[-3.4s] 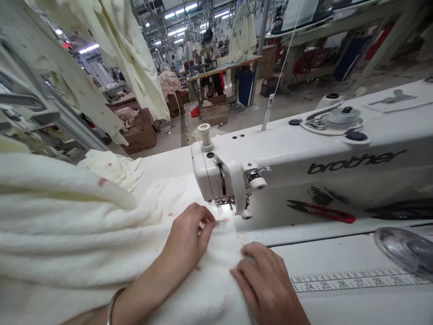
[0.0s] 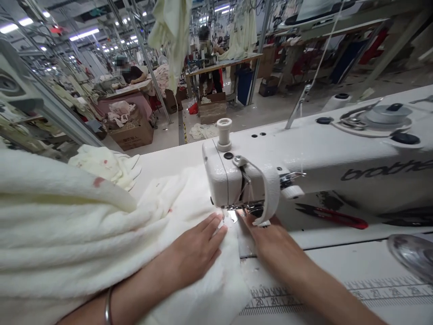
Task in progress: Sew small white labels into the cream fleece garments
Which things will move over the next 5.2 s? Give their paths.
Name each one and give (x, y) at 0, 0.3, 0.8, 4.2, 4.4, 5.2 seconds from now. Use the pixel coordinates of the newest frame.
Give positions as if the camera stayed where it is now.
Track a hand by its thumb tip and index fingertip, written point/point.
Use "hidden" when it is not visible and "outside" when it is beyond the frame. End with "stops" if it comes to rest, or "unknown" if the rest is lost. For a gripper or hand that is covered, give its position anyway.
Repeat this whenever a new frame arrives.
cream fleece garment: hidden hidden hidden hidden outside (89, 288)

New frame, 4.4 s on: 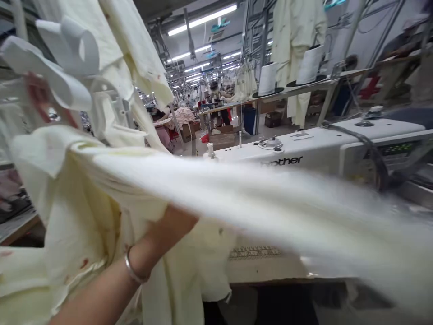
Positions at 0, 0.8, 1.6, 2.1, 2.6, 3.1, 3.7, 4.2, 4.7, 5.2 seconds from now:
cream fleece garment: (201, 205) (147, 222) (145, 205) (164, 208) (164, 208) (164, 208) (159, 201) (165, 204) stops
small white label: hidden hidden hidden (141, 156) (216, 215) (210, 208) (218, 207) (226, 217) stops

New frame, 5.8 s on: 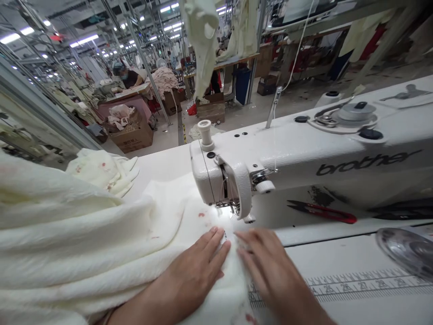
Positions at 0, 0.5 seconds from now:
cream fleece garment: (115, 244) (107, 232)
small white label: (226, 236) (219, 217)
left hand: (219, 267)/(230, 243) (209, 247)/(217, 226)
right hand: (246, 242)/(237, 229) (243, 231)/(225, 217)

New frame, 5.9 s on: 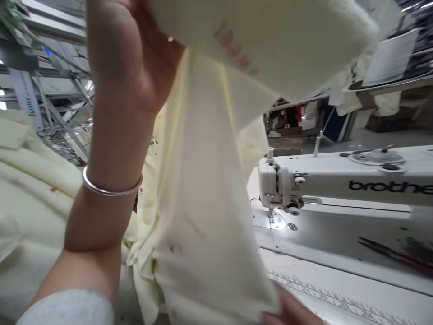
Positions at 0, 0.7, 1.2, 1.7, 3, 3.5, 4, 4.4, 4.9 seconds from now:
small white label: hidden (202, 132) (202, 132) (202, 132) (202, 132) (198, 135) (265, 233) (263, 231) (258, 210)

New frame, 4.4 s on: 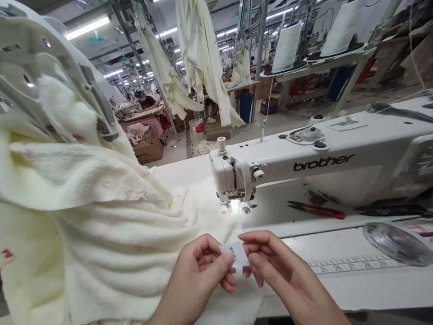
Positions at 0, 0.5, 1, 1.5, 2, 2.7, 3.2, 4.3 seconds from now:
cream fleece garment: (122, 230) (122, 230) (139, 226) (148, 228) (149, 228) (146, 229) (146, 225) (142, 222)
small white label: (235, 258) (222, 226) (221, 209) (237, 227) (238, 227) (238, 224) (239, 226) (232, 214)
left hand: (240, 255)/(227, 265) (221, 226)/(218, 234) (215, 216)/(219, 220) (236, 223)/(233, 227) (235, 223)/(233, 228) (231, 250)/(242, 231) (231, 255)/(245, 231) (221, 241)/(231, 222)
right hand: (255, 253)/(240, 244) (247, 268)/(239, 253) (251, 247)/(251, 260) (248, 253)/(244, 231) (250, 252)/(245, 231) (249, 253)/(245, 231) (250, 254)/(246, 232) (247, 214)/(235, 209)

